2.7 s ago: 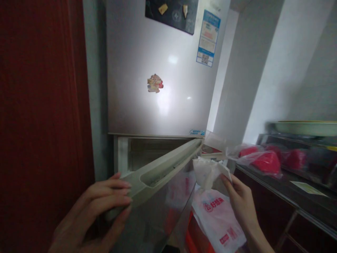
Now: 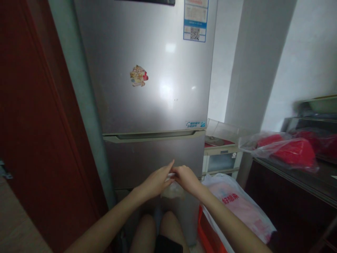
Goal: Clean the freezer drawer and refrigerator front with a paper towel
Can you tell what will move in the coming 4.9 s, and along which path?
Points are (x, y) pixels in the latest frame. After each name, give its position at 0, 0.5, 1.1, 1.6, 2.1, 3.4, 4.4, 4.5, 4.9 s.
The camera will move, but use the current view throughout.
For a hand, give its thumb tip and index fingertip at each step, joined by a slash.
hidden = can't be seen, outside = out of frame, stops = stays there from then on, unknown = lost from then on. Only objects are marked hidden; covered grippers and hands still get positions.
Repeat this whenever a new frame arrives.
white paper towel: (173, 188) (170, 194) (106, 169) (111, 149) (109, 151) (108, 141) (112, 151) (112, 162) (117, 174)
left hand: (173, 180)/(175, 162) (170, 185)/(170, 191) (99, 163)/(96, 169) (115, 147)/(114, 148) (105, 147)/(107, 150) (115, 139)/(117, 141) (116, 149)/(117, 151) (117, 160)/(119, 163) (119, 171)/(122, 176)
right hand: (174, 176)/(171, 176) (176, 183)/(174, 183) (195, 131)/(193, 122) (182, 140)/(183, 127) stops

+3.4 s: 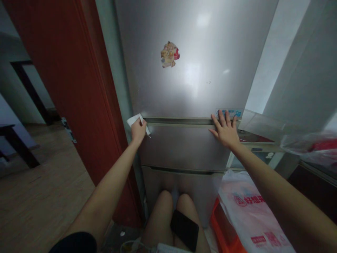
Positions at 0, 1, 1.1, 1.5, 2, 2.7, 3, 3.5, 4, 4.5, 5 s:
white paper towel: (137, 122) (140, 132) (140, 141) (144, 152) (144, 135) (148, 133) (149, 137) (151, 157) (154, 157) (157, 157) (162, 134)
left hand: (143, 122)/(145, 123) (144, 130)/(145, 132) (144, 141)/(146, 143) (145, 150)/(147, 154) (148, 135)/(149, 138) (150, 130)/(153, 134) (153, 138)/(154, 141) (153, 154)/(155, 158) unknown

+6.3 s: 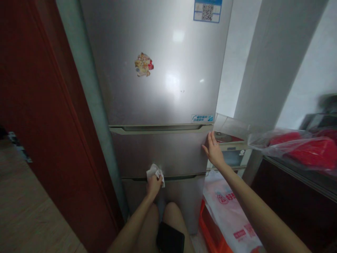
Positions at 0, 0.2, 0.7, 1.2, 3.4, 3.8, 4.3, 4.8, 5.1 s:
white paper towel: (155, 174) (159, 172) (171, 138) (169, 174) hidden (222, 135) (212, 135) (211, 141) (207, 167)
left hand: (161, 175)/(162, 180) (163, 172)/(165, 177) (172, 136)/(175, 142) (173, 178)/(175, 182) (182, 184)/(185, 192) (149, 145)/(151, 140) (147, 141)/(148, 131) stops

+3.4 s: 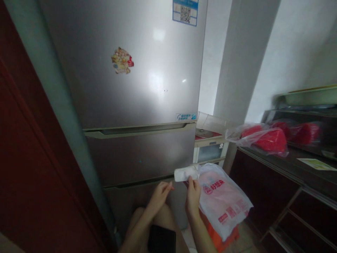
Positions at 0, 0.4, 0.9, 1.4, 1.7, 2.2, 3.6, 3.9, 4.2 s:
white paper towel: hidden (204, 132) (196, 132) (195, 138) (192, 163) (193, 134) (179, 144) (183, 162) (182, 165)
left hand: (171, 183)/(173, 190) (133, 147)/(135, 142) (131, 144)/(131, 133) stops

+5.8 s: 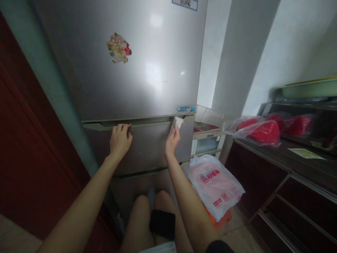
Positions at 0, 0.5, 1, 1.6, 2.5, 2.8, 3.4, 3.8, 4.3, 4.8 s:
white paper towel: (177, 124) (168, 156) (165, 149) (159, 149) (186, 126) (180, 127) (180, 156) (209, 130) (195, 119) (194, 121)
right hand: (174, 131)/(174, 124) (166, 165)/(161, 157) (174, 154)/(171, 144) (159, 158)/(152, 153) (192, 136)/(191, 126) (180, 139)/(174, 129) (181, 166)/(175, 158) (208, 135)/(205, 132) (195, 126)/(193, 120) (194, 128)/(195, 119)

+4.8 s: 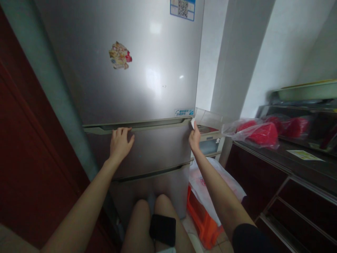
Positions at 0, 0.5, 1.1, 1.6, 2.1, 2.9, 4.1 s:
white paper towel: (193, 124) (190, 156) (194, 121) (188, 156) (188, 141) (184, 165) (177, 166)
right hand: (193, 131)/(194, 122) (191, 161)/(190, 154) (190, 129)/(191, 120) (184, 162)/(184, 156) (186, 144)/(184, 141) (181, 168)/(179, 165) (174, 169)/(175, 164)

